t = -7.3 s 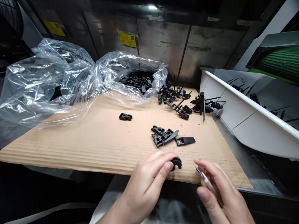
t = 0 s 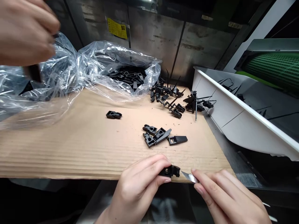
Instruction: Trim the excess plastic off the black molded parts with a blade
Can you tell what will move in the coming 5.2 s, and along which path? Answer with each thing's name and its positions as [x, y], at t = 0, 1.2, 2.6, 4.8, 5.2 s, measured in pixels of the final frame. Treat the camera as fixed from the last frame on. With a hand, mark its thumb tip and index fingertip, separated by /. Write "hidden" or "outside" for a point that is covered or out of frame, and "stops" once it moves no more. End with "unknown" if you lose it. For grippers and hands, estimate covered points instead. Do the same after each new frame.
white-handled utility knife: [193, 179] [188, 175] [220, 176] [189, 181] [186, 185]
left hand: [165, 172]/[172, 164] [166, 177]/[174, 168] [164, 178]/[175, 175] [170, 173]/[175, 167] [168, 173]/[176, 166]
right hand: [200, 192]/[192, 175] [196, 182]/[189, 169] [201, 167]/[201, 184] [200, 190]/[188, 181] [196, 190]/[185, 187]

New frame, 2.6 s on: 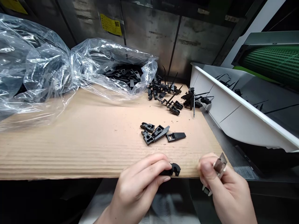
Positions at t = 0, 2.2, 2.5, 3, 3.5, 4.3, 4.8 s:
white-handled utility knife: [217, 170] [188, 175] [185, 180] [188, 175] [205, 179] [194, 176] [197, 178]
left hand: [163, 174]/[173, 171] [168, 169]/[173, 162] [166, 169]/[174, 162] [166, 170]/[175, 163] [167, 167]/[173, 161] [168, 163]/[169, 182] [168, 175]/[174, 164]
right hand: [198, 161]/[199, 178] [198, 184]/[186, 176] [194, 184]/[183, 181] [196, 183]/[185, 175] [188, 180]/[188, 160] [178, 174]/[178, 161] [185, 175]/[188, 161]

